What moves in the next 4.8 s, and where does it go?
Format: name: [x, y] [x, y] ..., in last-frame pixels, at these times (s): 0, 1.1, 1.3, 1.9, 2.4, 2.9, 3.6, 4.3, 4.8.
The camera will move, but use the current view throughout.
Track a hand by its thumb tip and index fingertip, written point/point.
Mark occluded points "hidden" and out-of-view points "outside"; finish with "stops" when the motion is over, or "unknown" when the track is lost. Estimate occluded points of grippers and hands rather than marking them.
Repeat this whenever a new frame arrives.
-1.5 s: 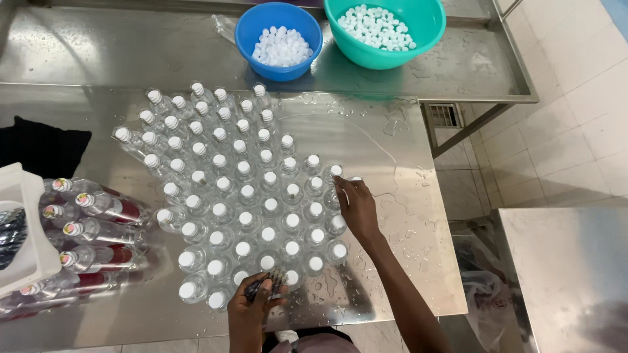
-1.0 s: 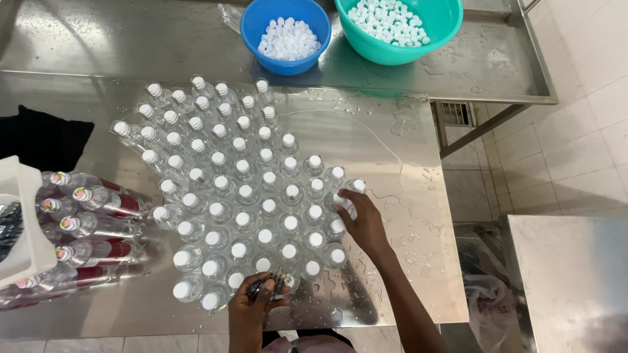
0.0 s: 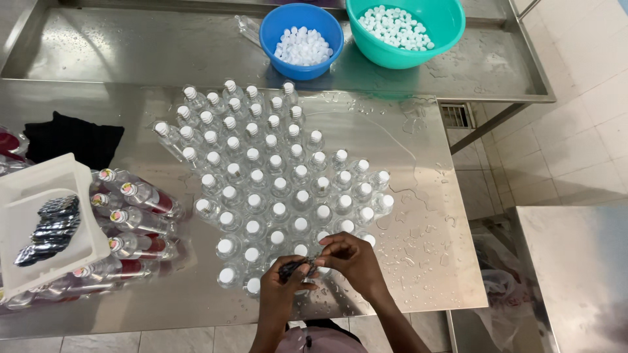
bundle of dark-printed plastic cap seals: [293, 269] [266, 272] [266, 271] [265, 268] [279, 263] [270, 263] [261, 266] stops
clear plastic cap seal: [318, 261] [344, 198] [344, 200] [345, 200] [340, 201] [340, 201] hidden hidden hidden
clear plastic cap seal: hidden hidden hidden hidden hidden [304, 244] [320, 206] stops
left hand: [305, 265]/[305, 260] [275, 265]/[275, 261] [276, 264]/[276, 259] [273, 261]/[275, 257] [289, 257]/[293, 253] [278, 260]/[282, 255] [267, 262]/[271, 258] stops
right hand: [315, 261]/[321, 245] [350, 199]/[346, 189] [343, 206]/[347, 194] [340, 208]/[345, 191] [294, 262]/[294, 248] [310, 243]/[310, 233] [325, 206]/[322, 200] [322, 197]/[321, 188] [329, 205]/[327, 190]

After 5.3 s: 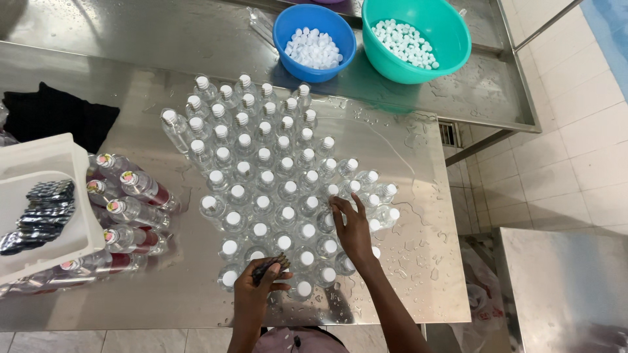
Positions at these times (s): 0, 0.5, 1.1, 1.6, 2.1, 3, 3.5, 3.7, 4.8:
bundle of dark-printed plastic cap seals: [270, 267] [271, 267] [270, 268] [267, 270] [270, 273] [279, 272] [280, 281] [269, 277] [255, 280]
clear plastic cap seal: [331, 210] [330, 211] [332, 215] [332, 219] [331, 219] [328, 223] [328, 223] [328, 223] hidden
clear plastic cap seal: hidden hidden hidden hidden hidden hidden [302, 275] [300, 257] [304, 231]
left hand: [277, 264]/[278, 261] [278, 265]/[279, 262] [277, 266]/[278, 262] [275, 268]/[275, 263] [278, 270]/[279, 265] [291, 268]/[292, 265] [292, 282]/[291, 278] [279, 273]/[281, 269] [264, 276]/[267, 270]
right hand: [335, 210]/[332, 202] [334, 211]/[337, 202] [339, 213]/[334, 203] [330, 227]/[329, 212] [330, 228]/[327, 215] [298, 269]/[310, 259] [303, 278]/[305, 264] [309, 254]/[310, 244] [304, 239]/[306, 223]

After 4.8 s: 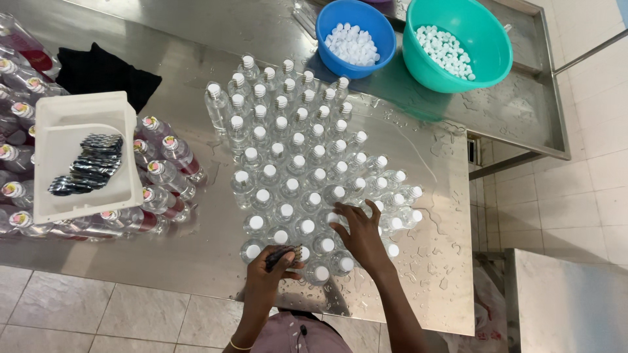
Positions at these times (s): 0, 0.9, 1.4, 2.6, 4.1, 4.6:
bundle of dark-printed plastic cap seals: [282, 256] [289, 261] [274, 255] [251, 257] [227, 267] [222, 264]
clear plastic cap seal: hidden [312, 252] [302, 242] [307, 226] hidden hidden
left hand: [291, 253]/[293, 249] [300, 259]/[299, 257] [285, 249]/[285, 246] [258, 253]/[259, 249] [236, 261]/[237, 258] [231, 258]/[233, 255]
right hand: [331, 225]/[335, 210] [319, 255]/[323, 241] [313, 245]/[312, 231] [307, 238]/[308, 235] [279, 231]/[274, 224] [281, 228]/[274, 219]

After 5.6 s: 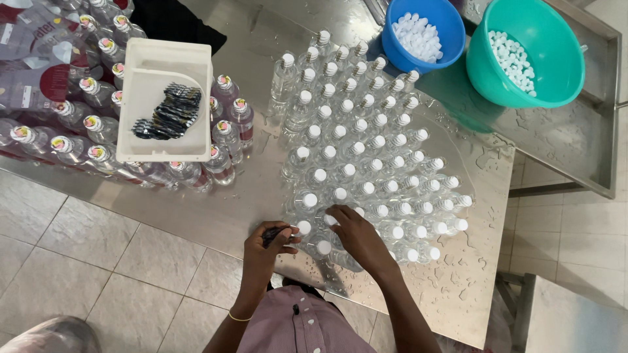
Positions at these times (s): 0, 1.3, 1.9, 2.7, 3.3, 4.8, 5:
bundle of dark-printed plastic cap seals: [278, 233] [271, 232] [257, 234] [281, 235] [286, 248] [277, 247] [278, 250]
clear plastic cap seal: hidden hidden hidden hidden [307, 244] [299, 229] [301, 227]
left hand: [288, 230]/[288, 226] [282, 229]/[284, 226] [265, 231]/[268, 228] [299, 235]/[297, 233] [299, 248]/[298, 246] stops
right hand: [332, 229]/[325, 212] [319, 201]/[322, 191] [311, 204]/[315, 203] [294, 236]/[300, 220] [310, 250]/[313, 234] [306, 231]/[305, 225] [307, 229]/[308, 216]

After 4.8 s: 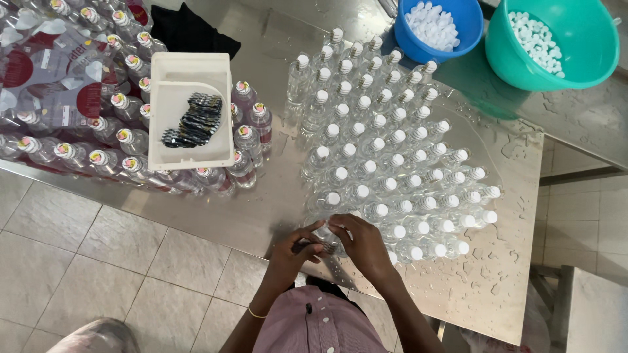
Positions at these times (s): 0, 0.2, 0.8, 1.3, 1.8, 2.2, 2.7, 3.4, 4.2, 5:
bundle of dark-printed plastic cap seals: [304, 245] [305, 248] [304, 247] [301, 242] [325, 266] [308, 252] [335, 265] stops
clear plastic cap seal: hidden hidden hidden hidden [348, 267] [352, 238] [352, 242] stops
left hand: [320, 245]/[321, 245] [322, 246]/[323, 244] [322, 248]/[322, 224] [309, 238]/[306, 238] [341, 269]/[337, 267] [321, 251]/[320, 248] [351, 271]/[344, 237] [356, 272]/[344, 235] [354, 280]/[346, 242] [353, 278]/[343, 236]
right hand: [332, 228]/[331, 222] [333, 227]/[333, 214] [330, 237]/[325, 216] [329, 238]/[329, 223] [352, 265]/[355, 250] [362, 239]/[361, 226] [365, 245]/[357, 232] [360, 241]/[352, 231] [354, 255]/[354, 240] [352, 253]/[354, 240]

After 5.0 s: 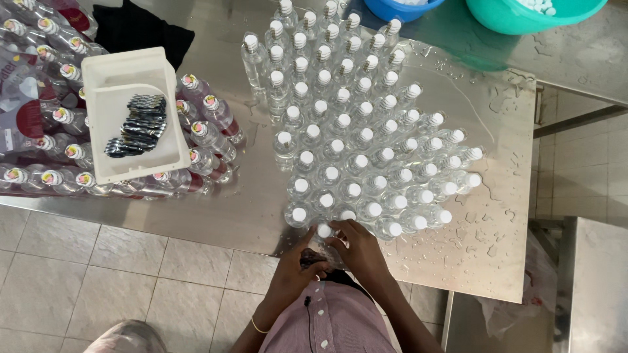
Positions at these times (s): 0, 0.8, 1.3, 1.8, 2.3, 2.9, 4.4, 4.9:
bundle of dark-printed plastic cap seals: [312, 258] [312, 257] [302, 256] [316, 256] [303, 249] [307, 246] [341, 236] [334, 233]
clear plastic cap seal: hidden hidden hidden [347, 242] [349, 214] [349, 216] stops
clear plastic cap seal: hidden hidden hidden hidden hidden hidden [360, 234] [378, 217]
left hand: [328, 265]/[316, 223] [326, 263]/[312, 220] [317, 255]/[313, 248] [331, 255]/[327, 249] [317, 247]/[315, 243] [321, 244]/[319, 239] [352, 236]/[351, 230] [340, 232]/[338, 228]
right hand: [327, 239]/[329, 225] [323, 240]/[324, 220] [330, 259]/[335, 244] [353, 245]/[358, 229] [356, 214]/[351, 201] [357, 216]/[359, 211] [363, 237]/[367, 222] [389, 218]/[388, 207]

